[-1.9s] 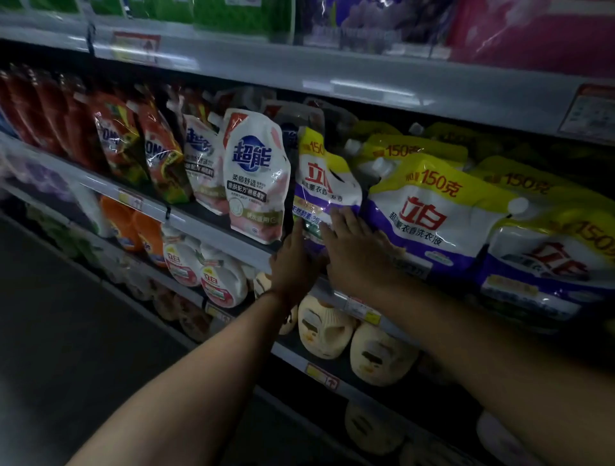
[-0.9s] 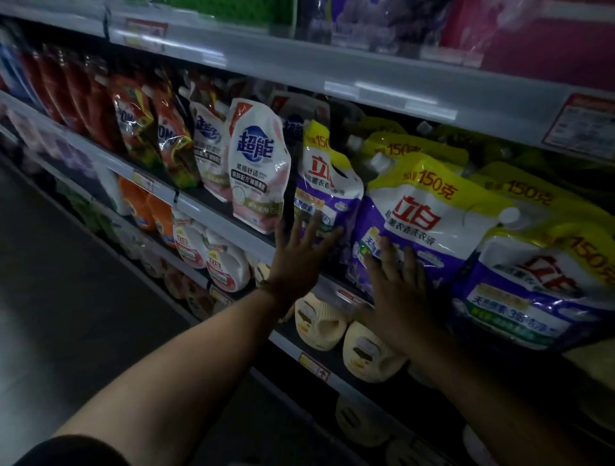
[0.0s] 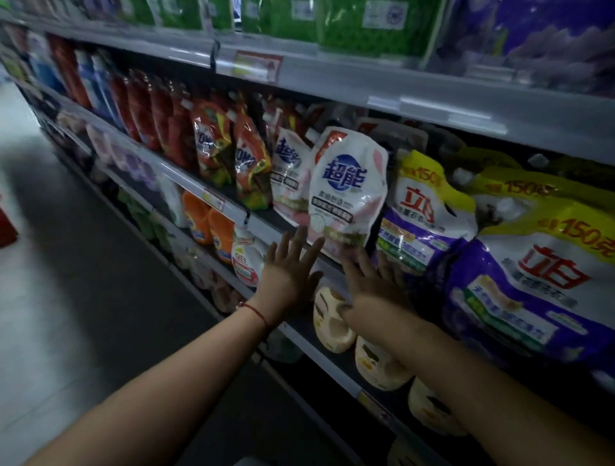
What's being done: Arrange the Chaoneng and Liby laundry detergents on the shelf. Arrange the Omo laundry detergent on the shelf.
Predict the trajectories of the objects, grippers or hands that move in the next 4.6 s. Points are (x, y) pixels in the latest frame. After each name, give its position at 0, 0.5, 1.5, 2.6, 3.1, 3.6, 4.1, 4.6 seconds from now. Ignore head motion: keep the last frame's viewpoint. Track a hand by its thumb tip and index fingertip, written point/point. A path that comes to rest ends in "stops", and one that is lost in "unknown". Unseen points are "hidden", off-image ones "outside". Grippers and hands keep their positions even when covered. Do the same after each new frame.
left hand: (319, 273)/(319, 237) (292, 223)/(293, 191) (302, 201)/(299, 199) (287, 214)/(288, 200) (291, 215)/(299, 182) (291, 226)/(300, 188) (287, 252)/(298, 214) (257, 240)/(250, 205)
right hand: (334, 297)/(344, 248) (294, 253)/(315, 217) (295, 243)/(311, 204) (306, 134)/(311, 140) (307, 228)/(334, 201) (322, 252)/(336, 212) (319, 267)/(337, 229) (279, 252)/(297, 215)

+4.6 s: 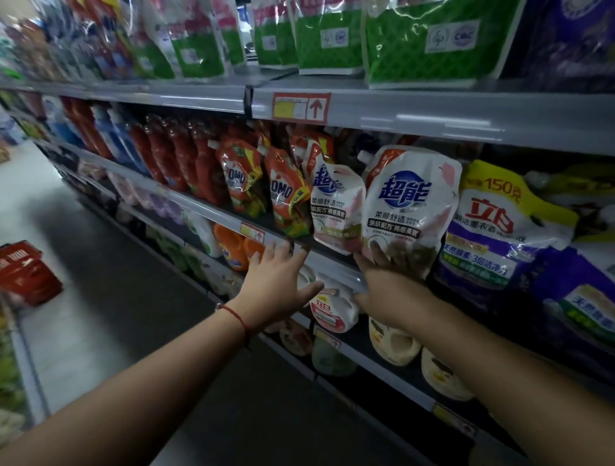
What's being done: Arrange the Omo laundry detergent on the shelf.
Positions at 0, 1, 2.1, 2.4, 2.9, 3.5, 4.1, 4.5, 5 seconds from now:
red Omo detergent pouch: (241, 177) (241, 177) (237, 172) (226, 174) (217, 179) (224, 179) (215, 171) (223, 175) (223, 175)
left hand: (322, 279)/(305, 241) (195, 257)/(195, 227) (217, 182)/(221, 165) (206, 178)/(211, 162) (196, 148)/(205, 149) (200, 145)/(201, 152) (199, 173)/(203, 176) (215, 184)/(219, 169) (217, 194)/(218, 197)
right hand: (348, 288)/(356, 245) (213, 275)/(240, 246) (237, 185)/(241, 185) (229, 186)/(230, 192) (221, 191)/(224, 190) (247, 196)/(249, 199) (219, 163)/(233, 159) (206, 150)/(215, 127) (210, 136)/(217, 141)

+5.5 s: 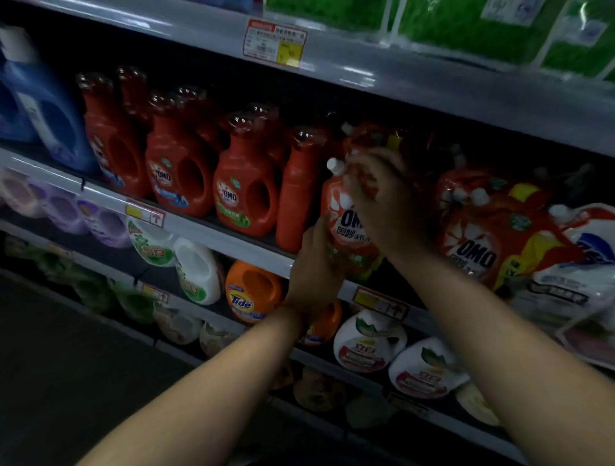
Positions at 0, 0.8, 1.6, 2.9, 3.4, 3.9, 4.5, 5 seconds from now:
red Omo detergent pouch: (356, 219) (359, 194) (368, 199) stops
red Omo detergent pouch: (485, 245) (485, 245) (485, 245) (495, 263) (477, 264) (478, 255) (476, 246) (469, 245)
left hand: (344, 251)/(331, 213) (334, 254)/(345, 214) (396, 291)/(401, 246) (510, 233)/(496, 221) (488, 230)/(481, 225) (494, 208)/(485, 211) (415, 262)/(420, 246) (402, 255)/(407, 261)
right hand: (351, 172)/(352, 162) (345, 233)/(364, 218) (410, 311)/(423, 262) (472, 301)/(480, 285) (474, 289)/(464, 279) (497, 279)/(475, 289) (527, 234)/(537, 214) (529, 201)/(526, 209)

